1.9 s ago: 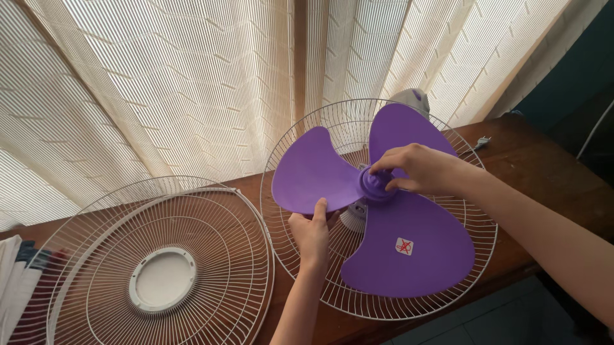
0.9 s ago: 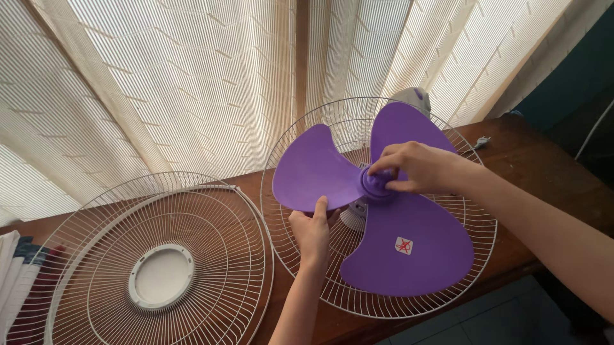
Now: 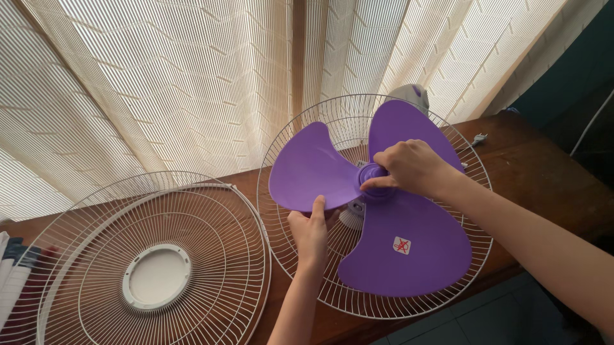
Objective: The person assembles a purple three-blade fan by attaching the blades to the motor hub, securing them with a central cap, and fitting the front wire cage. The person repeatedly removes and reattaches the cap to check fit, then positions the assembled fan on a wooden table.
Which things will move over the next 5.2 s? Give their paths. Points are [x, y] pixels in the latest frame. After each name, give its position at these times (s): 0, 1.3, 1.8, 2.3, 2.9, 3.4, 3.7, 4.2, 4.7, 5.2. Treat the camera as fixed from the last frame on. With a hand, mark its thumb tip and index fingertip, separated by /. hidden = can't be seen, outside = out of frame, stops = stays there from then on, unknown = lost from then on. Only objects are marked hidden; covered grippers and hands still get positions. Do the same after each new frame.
left hand: [319, 191]/[326, 196] [384, 195]/[363, 165] [379, 192]/[368, 168] [382, 195]/[367, 167] [381, 197]/[370, 169] [378, 196]/[365, 165] [379, 198]/[369, 168] [384, 201]/[372, 170] [380, 200]/[367, 168] [372, 200]/[366, 171]
right hand: [365, 190]/[393, 170] [389, 186]/[367, 163] [372, 187]/[394, 172] [380, 185]/[389, 169] [390, 190]/[374, 165] [382, 188]/[384, 170] [365, 183]/[393, 175] [387, 195]/[368, 173] [377, 194]/[375, 173] [367, 188]/[387, 176]

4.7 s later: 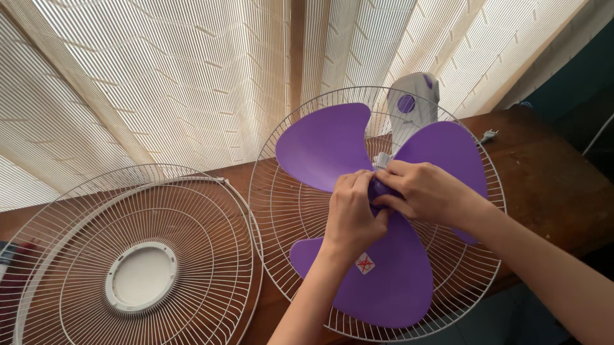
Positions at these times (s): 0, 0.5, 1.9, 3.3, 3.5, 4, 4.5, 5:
right hand: [382, 201]/[381, 178] [371, 194]/[393, 181] [368, 195]/[394, 185] [388, 194]/[399, 175] [391, 202]/[381, 176] [384, 197]/[382, 163] [385, 195]/[381, 166] [375, 194]/[388, 178]

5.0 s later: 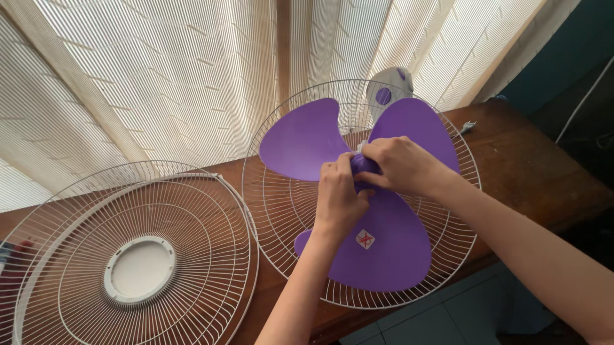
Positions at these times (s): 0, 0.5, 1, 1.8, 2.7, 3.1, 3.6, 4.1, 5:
left hand: [369, 193]/[354, 156] [367, 194]/[357, 161] [362, 186]/[363, 158] [360, 185]/[362, 158] [352, 177]/[347, 184] [355, 171]/[349, 171] [357, 169]/[349, 168] [350, 165]/[346, 166] [348, 167]/[343, 163]
right hand: [362, 176]/[374, 161] [372, 183]/[360, 150] [375, 185]/[367, 161] [373, 184]/[371, 161] [373, 180]/[360, 157] [369, 178]/[358, 156] [364, 175]/[367, 152] [354, 169]/[388, 159] [372, 174]/[375, 140]

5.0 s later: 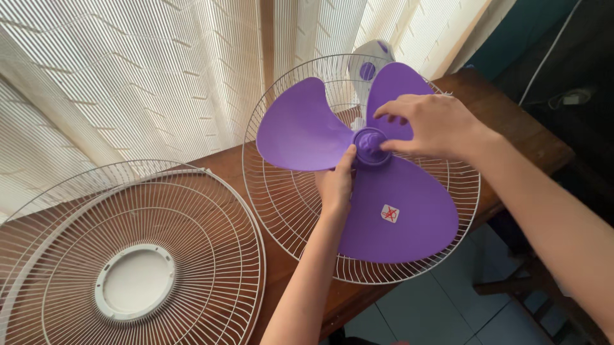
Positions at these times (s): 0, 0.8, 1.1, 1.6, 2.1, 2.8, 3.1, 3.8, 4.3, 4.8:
left hand: [350, 148]/[341, 144] [349, 147]/[343, 148] [362, 160]/[354, 156] [356, 160]/[346, 155] stops
right hand: [382, 150]/[379, 116] [378, 150]/[389, 124] [385, 159]/[367, 129] [365, 161]/[386, 139] [366, 158]/[375, 134] [375, 156]/[367, 132] [380, 150]/[406, 149] [368, 163]/[394, 152] [374, 155]/[400, 147] [362, 155]/[385, 138]

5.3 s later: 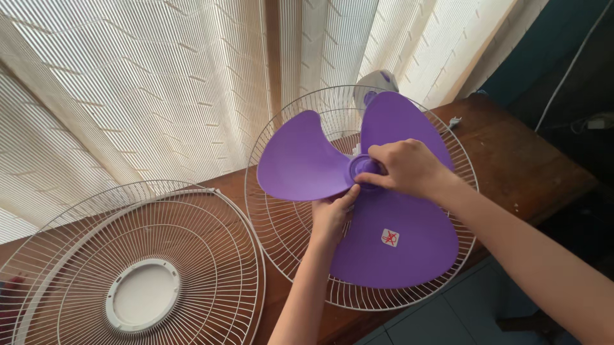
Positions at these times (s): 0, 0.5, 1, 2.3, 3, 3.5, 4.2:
purple blade cap: [366, 171] [367, 172] [365, 172] [366, 172] [396, 151] [323, 234] [208, 326]
left hand: [356, 187]/[349, 182] [356, 188]/[350, 186] [356, 188]/[348, 181] [356, 188]/[349, 186] [352, 185]/[348, 183] [312, 254]/[303, 226] [219, 312]/[201, 296]
right hand: [359, 178]/[378, 163] [364, 182]/[372, 163] [370, 176]/[388, 169] [374, 188]/[356, 155] [409, 151]/[392, 143] [338, 237]/[324, 219] [221, 339]/[221, 312]

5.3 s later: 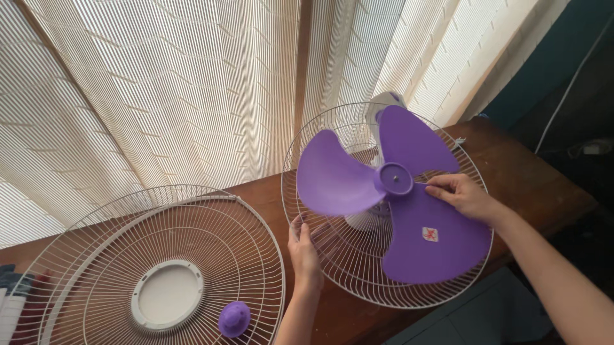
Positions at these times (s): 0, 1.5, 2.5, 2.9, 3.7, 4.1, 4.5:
purple three-blade fan propeller: [394, 180] [402, 174] [411, 179] [418, 179] [457, 95] [465, 115] [459, 140]
white fan body with rear wire cage: [384, 201] [389, 200] [384, 191] [389, 190] [425, 201] [394, 196] [391, 193]
left hand: [303, 222]/[303, 211] [307, 220]/[312, 213] [302, 220]/[315, 211] [309, 216]/[302, 212] [418, 186]/[391, 164] [384, 193]/[381, 183] [377, 189]/[378, 179]
right hand: [428, 190]/[421, 194] [403, 175]/[407, 186] [417, 178]/[410, 172] [424, 176]/[418, 171] [464, 83]/[442, 107] [473, 108]/[450, 128] [470, 130]/[450, 147]

